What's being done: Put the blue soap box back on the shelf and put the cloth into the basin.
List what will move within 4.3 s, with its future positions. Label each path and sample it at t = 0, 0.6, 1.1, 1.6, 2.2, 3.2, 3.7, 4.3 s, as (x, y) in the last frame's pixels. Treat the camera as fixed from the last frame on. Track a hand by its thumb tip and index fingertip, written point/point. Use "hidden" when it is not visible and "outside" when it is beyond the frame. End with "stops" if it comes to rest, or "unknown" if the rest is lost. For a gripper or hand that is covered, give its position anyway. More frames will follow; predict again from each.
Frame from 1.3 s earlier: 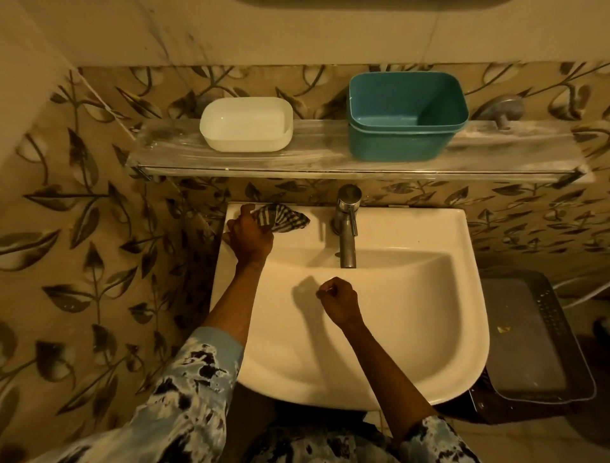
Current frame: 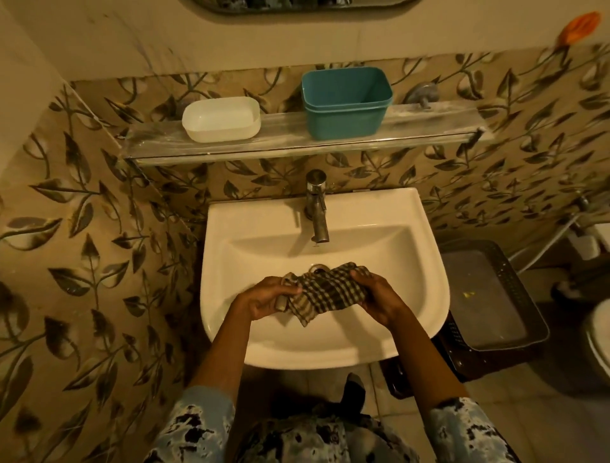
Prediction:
black and white checked cloth: (324, 290) (363, 283) (415, 279) (507, 287) (498, 288) (479, 290) (485, 288) (492, 286)
left hand: (301, 293)/(304, 291) (347, 282)/(349, 272) (394, 265)/(401, 255) (492, 265)/(488, 251) (484, 269)/(478, 254) (471, 272)/(470, 264) (469, 278)/(473, 278) (479, 284)/(475, 274)
right hand: (352, 272)/(345, 270) (388, 296)/(394, 270) (448, 290)/(450, 282) (546, 308)/(548, 306) (517, 304)/(530, 305) (498, 309)/(507, 309) (481, 310)/(484, 303) (483, 312)/(487, 306)

